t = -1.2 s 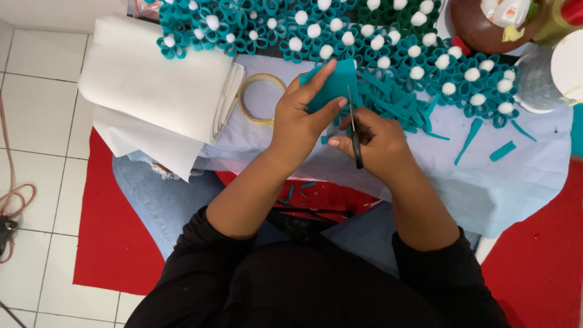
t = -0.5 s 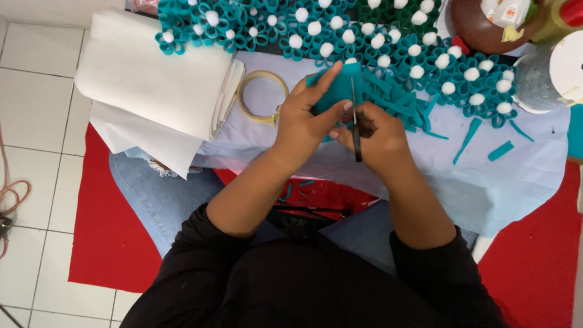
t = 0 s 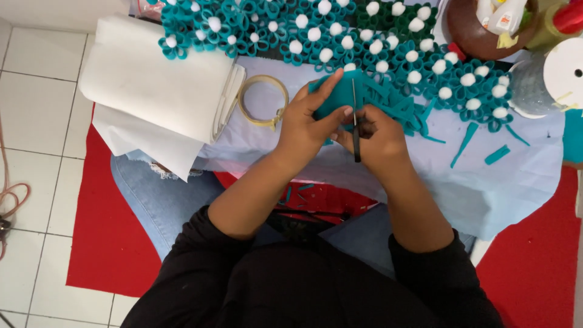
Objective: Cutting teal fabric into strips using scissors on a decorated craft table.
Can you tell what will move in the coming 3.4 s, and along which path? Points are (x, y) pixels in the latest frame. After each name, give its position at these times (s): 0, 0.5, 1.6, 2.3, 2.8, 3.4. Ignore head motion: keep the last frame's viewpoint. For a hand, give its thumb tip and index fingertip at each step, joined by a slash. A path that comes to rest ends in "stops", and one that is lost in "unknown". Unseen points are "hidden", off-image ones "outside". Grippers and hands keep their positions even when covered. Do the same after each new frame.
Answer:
black-handled scissors: (355, 123) (356, 127) (359, 124) (359, 122) (362, 121) (403, 185)
left hand: (345, 110)/(333, 74) (347, 113)/(336, 75) (347, 114)/(337, 78) (350, 116)/(340, 78) (345, 113)/(338, 77) (333, 107)/(344, 86)
right hand: (337, 132)/(352, 129) (343, 136)/(355, 130) (344, 130)/(353, 131) (344, 127)/(356, 130) (341, 130)/(352, 124) (373, 182)/(394, 164)

